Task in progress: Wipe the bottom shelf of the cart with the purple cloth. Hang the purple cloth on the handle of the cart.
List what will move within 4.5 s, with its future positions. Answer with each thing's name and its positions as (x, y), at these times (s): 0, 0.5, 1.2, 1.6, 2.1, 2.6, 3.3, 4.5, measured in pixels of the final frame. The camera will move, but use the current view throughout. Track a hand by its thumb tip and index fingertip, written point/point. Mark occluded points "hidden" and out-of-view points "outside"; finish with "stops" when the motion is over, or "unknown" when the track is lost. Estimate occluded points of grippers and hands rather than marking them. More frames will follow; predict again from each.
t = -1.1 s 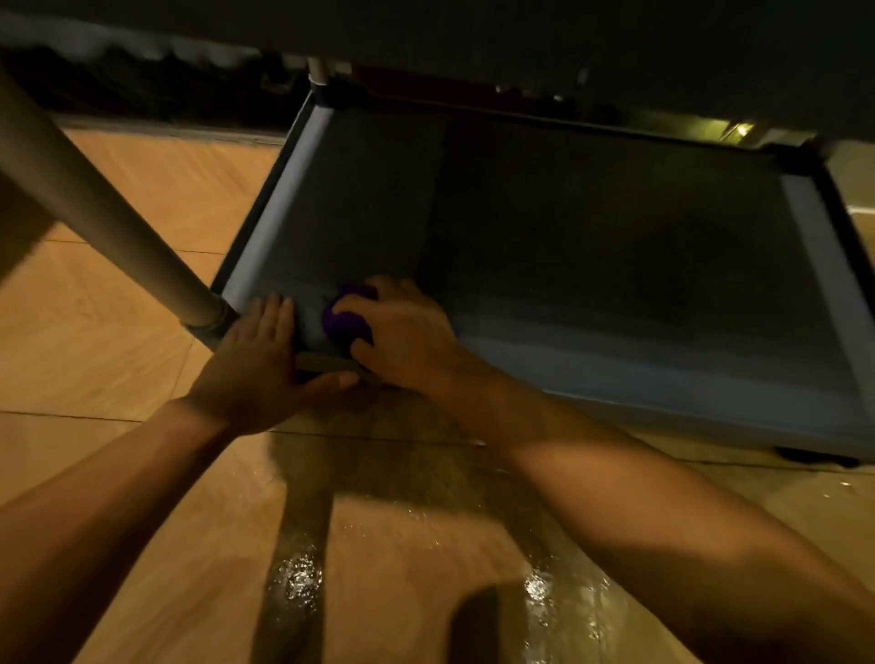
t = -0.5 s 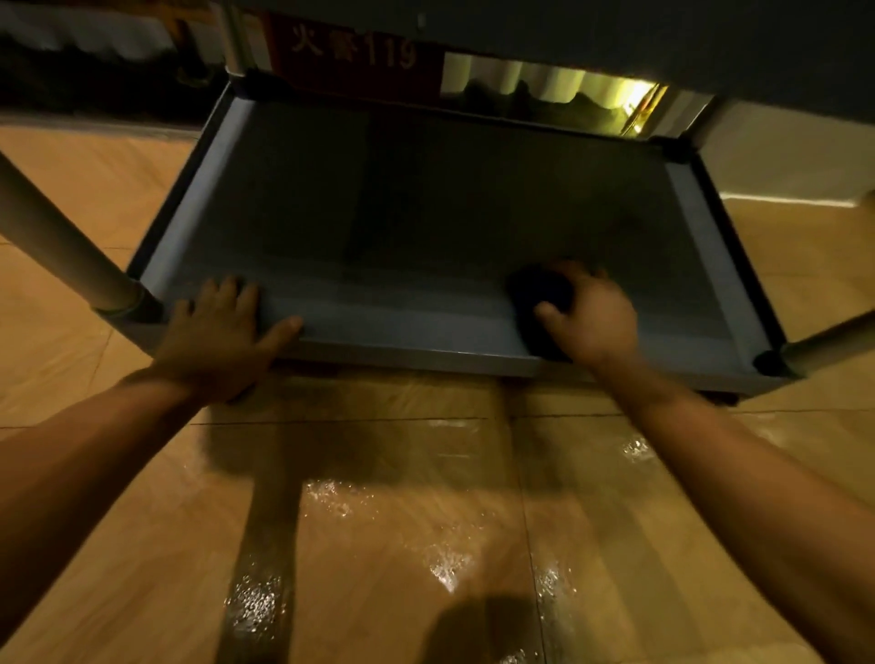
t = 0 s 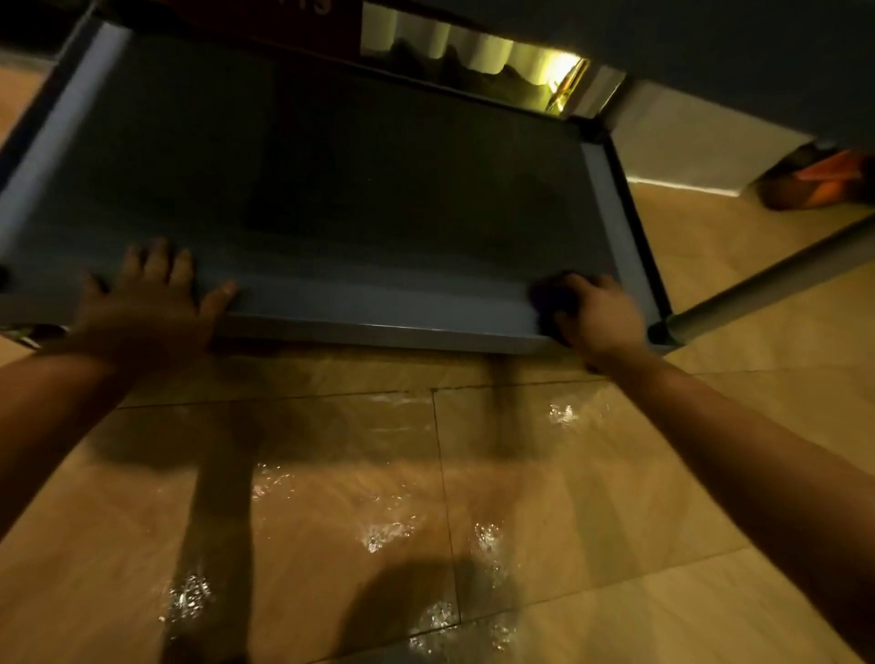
purple cloth: (558, 304) (481, 279) (750, 367) hidden hidden hidden hidden hidden
left hand: (228, 298)/(199, 264) (248, 283)/(186, 253) (795, 327)/(759, 327) unknown
right hand: (557, 313)/(562, 286) (481, 281)/(485, 239) (794, 312)/(786, 258) unknown

